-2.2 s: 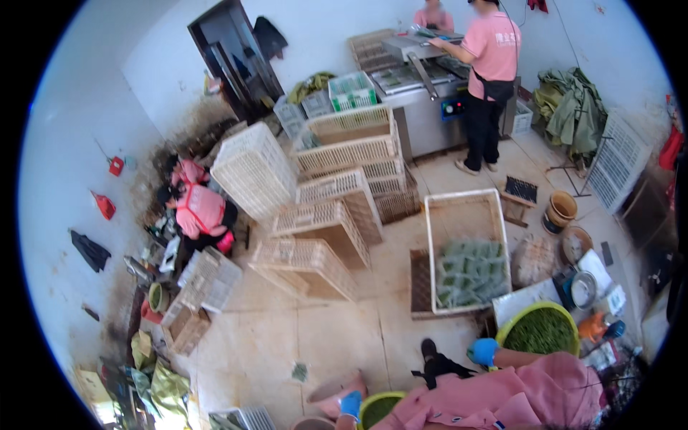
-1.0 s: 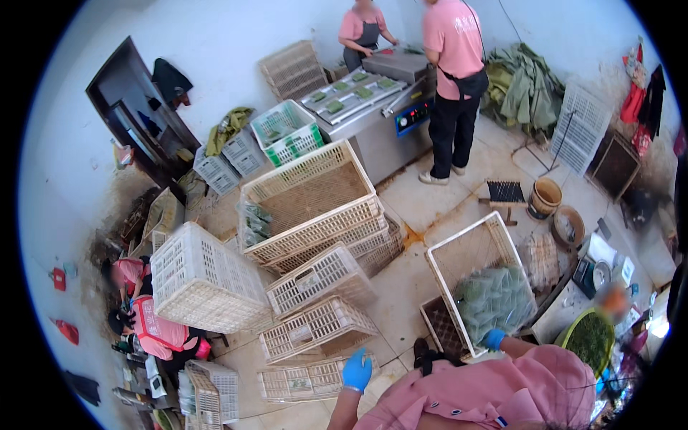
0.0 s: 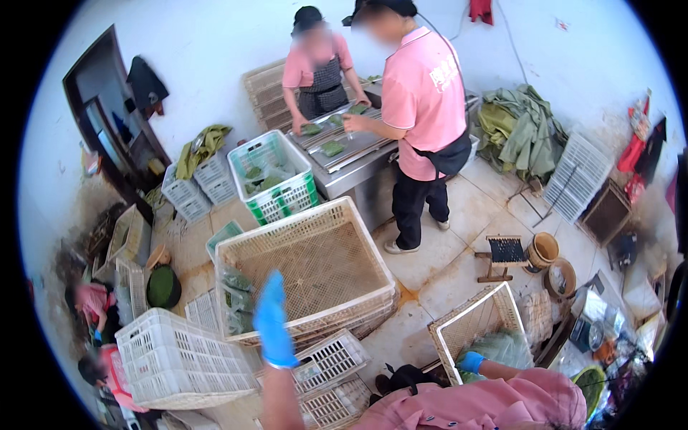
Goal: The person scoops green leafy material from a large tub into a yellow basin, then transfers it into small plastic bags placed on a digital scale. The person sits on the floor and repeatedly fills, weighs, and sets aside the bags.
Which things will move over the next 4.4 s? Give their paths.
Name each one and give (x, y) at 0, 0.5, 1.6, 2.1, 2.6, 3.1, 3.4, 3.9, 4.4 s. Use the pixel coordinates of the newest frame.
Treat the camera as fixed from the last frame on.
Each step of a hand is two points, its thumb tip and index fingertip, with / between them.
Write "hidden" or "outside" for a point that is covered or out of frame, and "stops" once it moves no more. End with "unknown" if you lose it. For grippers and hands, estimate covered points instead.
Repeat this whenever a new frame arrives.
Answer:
left hand: (276, 294)/(274, 278) (82, 135)/(121, 43) (369, 32)/(376, 9) unknown
right hand: (455, 367)/(456, 366) (452, 331)/(455, 333) (482, 314)/(484, 316) (510, 264)/(510, 268) (518, 286)/(514, 290) (504, 304)/(499, 308) (542, 292)/(539, 296) (542, 326)/(537, 329) (559, 288)/(554, 291)

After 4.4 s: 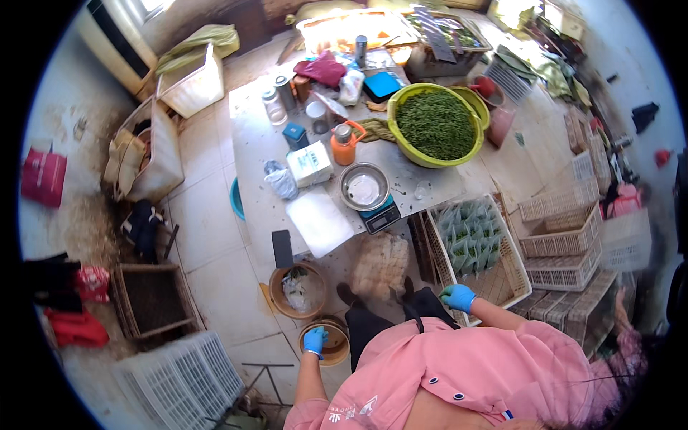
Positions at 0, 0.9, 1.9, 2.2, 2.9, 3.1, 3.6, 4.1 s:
large yellow basin of green material: (434, 126) (434, 126) (434, 126) (434, 126) (434, 126) (430, 132) (432, 138) (478, 187)
stained beige wrapped block: (380, 266) (380, 266) (383, 304) (387, 289) (396, 251) stops
left hand: (322, 327)/(327, 329) (370, 282)/(370, 284) (364, 293)/(360, 295) (363, 290)/(356, 289) (385, 174)/(379, 162) (388, 133)/(372, 124) (390, 127)/(386, 126) (446, 169)/(437, 170)
right hand: (443, 298)/(442, 296) (450, 251)/(448, 249) (411, 261)/(410, 260) (413, 265)/(412, 262) (471, 155)/(480, 143) (476, 137)/(485, 136) (478, 148)/(482, 148) (515, 215)/(516, 211)

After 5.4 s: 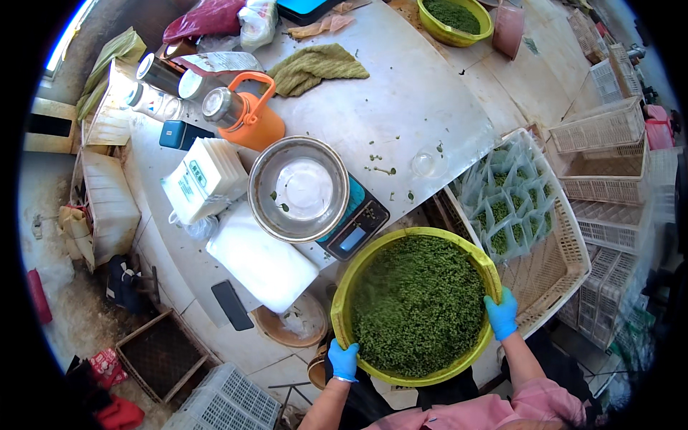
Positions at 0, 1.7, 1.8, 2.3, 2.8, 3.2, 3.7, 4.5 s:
large yellow basin of green material: (417, 305) (406, 289) (406, 293) (398, 279) (392, 264) (390, 274) stops
left hand: (354, 344)/(346, 337) (322, 306)/(324, 300) (318, 304)/(321, 297) (332, 296)/(324, 288) (326, 272)/(315, 266) (331, 314)/(317, 307) (390, 364)/(388, 360) (380, 361)/(383, 357)
right hand: (486, 299)/(494, 289) (414, 337)/(419, 336) (412, 332)/(416, 331) (409, 318)/(413, 317) (409, 309)/(412, 307) (417, 320)/(416, 315) (419, 354)/(430, 344) (402, 351)/(405, 355)

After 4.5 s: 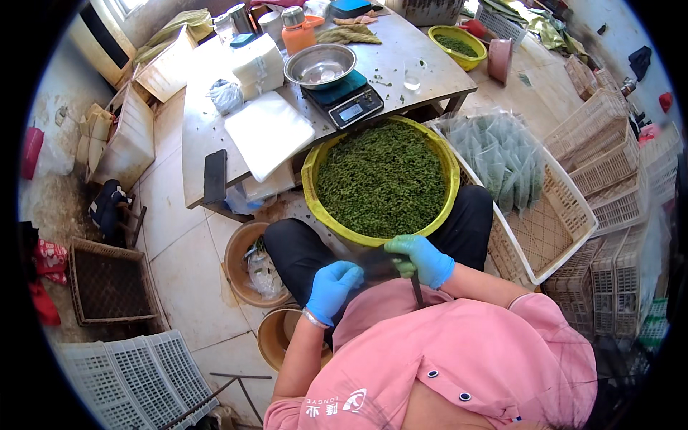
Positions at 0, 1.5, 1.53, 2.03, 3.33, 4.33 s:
large yellow basin of green material: (382, 180) (382, 180) (382, 180) (377, 180) (366, 189) (362, 187)
left hand: (357, 270)/(361, 271) (343, 226)/(344, 223) (343, 225)/(342, 220) (312, 185)/(300, 184) (303, 198)/(300, 194) (303, 189)/(292, 189)
right hand: (388, 244)/(392, 253) (439, 206)/(442, 203) (438, 204)/(441, 201) (438, 157)/(444, 148) (418, 136)/(427, 142) (358, 102)/(372, 95)

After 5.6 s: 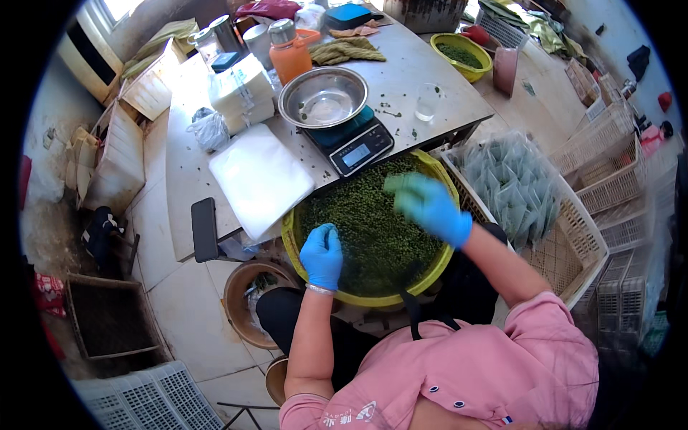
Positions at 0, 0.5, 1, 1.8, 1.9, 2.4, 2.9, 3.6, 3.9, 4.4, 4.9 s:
small clear plastic bag: hidden hidden hidden (257, 169) (257, 169) (254, 176) (321, 244) (333, 267) (338, 257) (337, 247) (342, 260)
left hand: (333, 232)/(332, 228) (334, 245)/(332, 241) (337, 255)/(336, 255) (258, 188)/(252, 189) (259, 191)/(251, 190) (260, 191)/(256, 194) (356, 251)/(360, 252) (387, 272)/(361, 252) (386, 281)/(380, 256) (359, 274)/(357, 259) (355, 286)/(355, 255)
right hand: (398, 206)/(387, 197) (442, 301)/(450, 296) (404, 216)/(396, 214) (405, 217)/(397, 215) (403, 217)/(396, 216) (412, 217)/(404, 217) (375, 271)/(375, 246) (376, 264)/(377, 261) (376, 271)/(377, 263) (387, 261)/(390, 258) (392, 310)/(382, 298)

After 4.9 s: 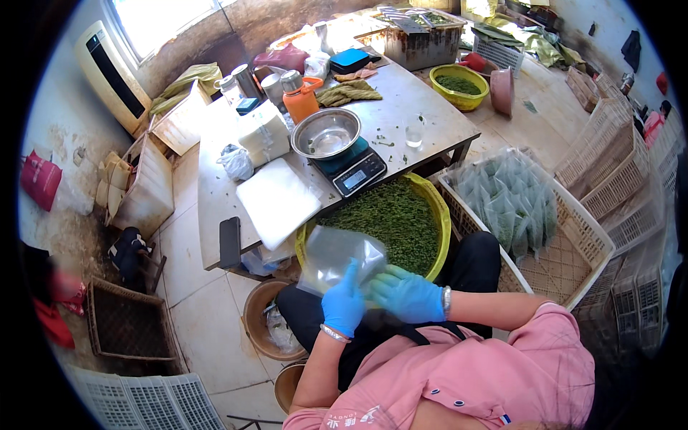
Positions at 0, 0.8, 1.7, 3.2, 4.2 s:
small clear plastic bag: (342, 261) (344, 264) (320, 256) (341, 238) (345, 235)
left hand: (355, 287)/(355, 260) (326, 277)/(330, 262) (306, 270)/(309, 253) (321, 232)/(331, 228) (359, 217)/(369, 214)
right hand: (384, 304)/(376, 293) (392, 256)/(384, 243) (369, 222)/(376, 199) (370, 215)/(370, 203) (374, 210)/(364, 183)

